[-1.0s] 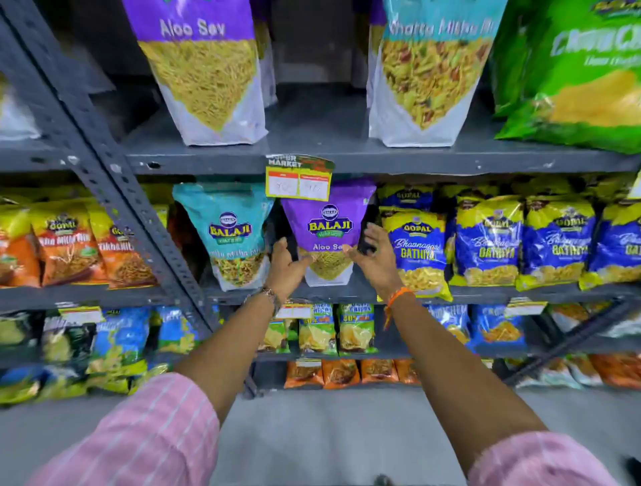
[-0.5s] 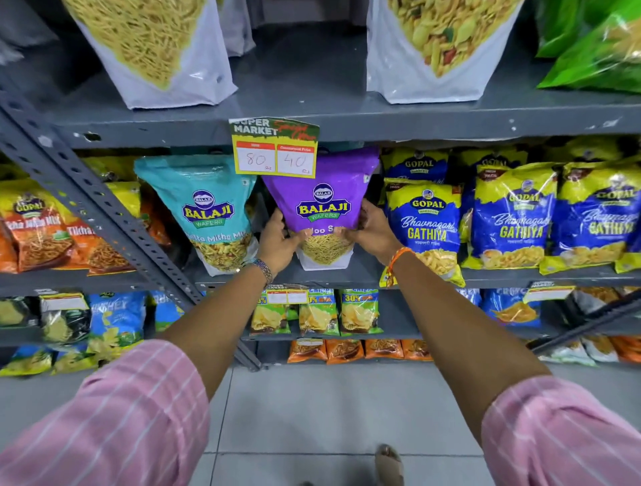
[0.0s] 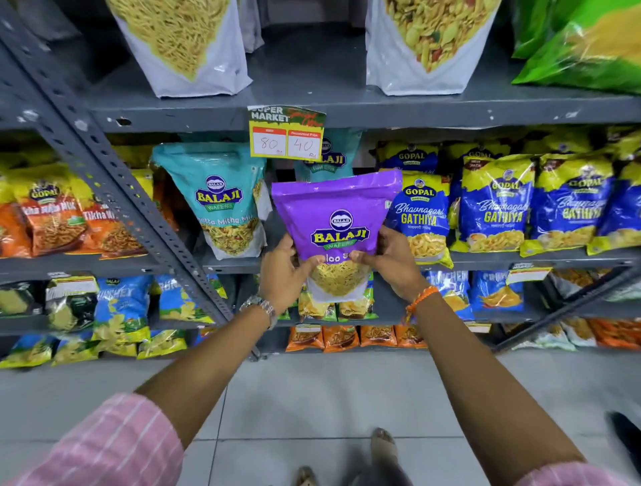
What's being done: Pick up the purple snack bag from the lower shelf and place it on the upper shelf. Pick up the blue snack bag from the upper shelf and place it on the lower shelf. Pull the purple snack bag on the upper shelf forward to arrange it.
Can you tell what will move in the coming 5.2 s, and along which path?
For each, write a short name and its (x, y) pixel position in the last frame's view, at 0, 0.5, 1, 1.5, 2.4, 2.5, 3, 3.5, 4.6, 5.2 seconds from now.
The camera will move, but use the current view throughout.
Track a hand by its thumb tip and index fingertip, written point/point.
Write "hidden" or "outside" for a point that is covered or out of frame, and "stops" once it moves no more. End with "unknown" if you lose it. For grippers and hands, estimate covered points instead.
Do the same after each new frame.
purple Aloo Sev snack bag: (338, 236) (336, 125) outside outside outside stops
teal Khatta Mitha snack bag: (429, 35) (429, 35) (429, 35) (429, 35) outside outside outside (390, 265) (322, 198) (332, 188)
left hand: (329, 253)/(310, 236) (297, 142)/(275, 131) outside outside outside outside (539, 26)/outside (388, 287)/(369, 259) (314, 219)/(302, 198) (307, 224)/(309, 210)
right hand: (351, 258)/(357, 235) (357, 157)/(364, 115) outside outside outside outside (567, 68)/(580, 10) (401, 300)/(402, 266) (330, 227)/(338, 199) (408, 155)/(432, 151)

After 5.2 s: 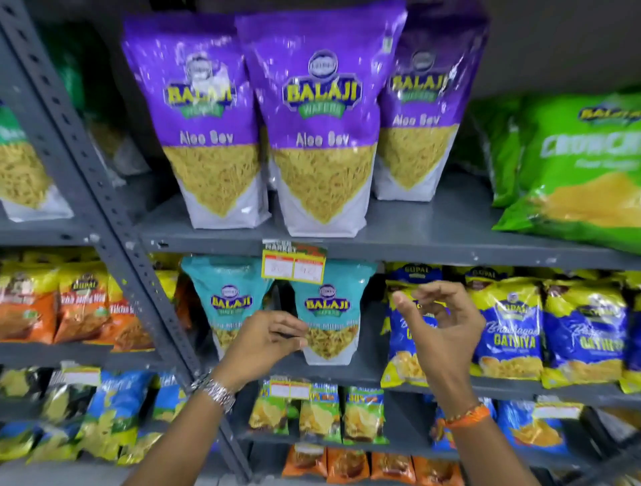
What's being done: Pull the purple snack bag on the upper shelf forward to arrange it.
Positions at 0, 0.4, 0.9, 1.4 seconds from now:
purple Aloo Sev snack bag: (322, 122) (322, 122) (353, 115) (422, 131)
left hand: (305, 344)/(308, 331) (300, 185)/(288, 182) (343, 167)/(307, 164) (406, 190)/(375, 173)
right hand: (396, 294)/(418, 293) (348, 191)/(377, 151) (367, 178)/(374, 150) (432, 186)/(439, 155)

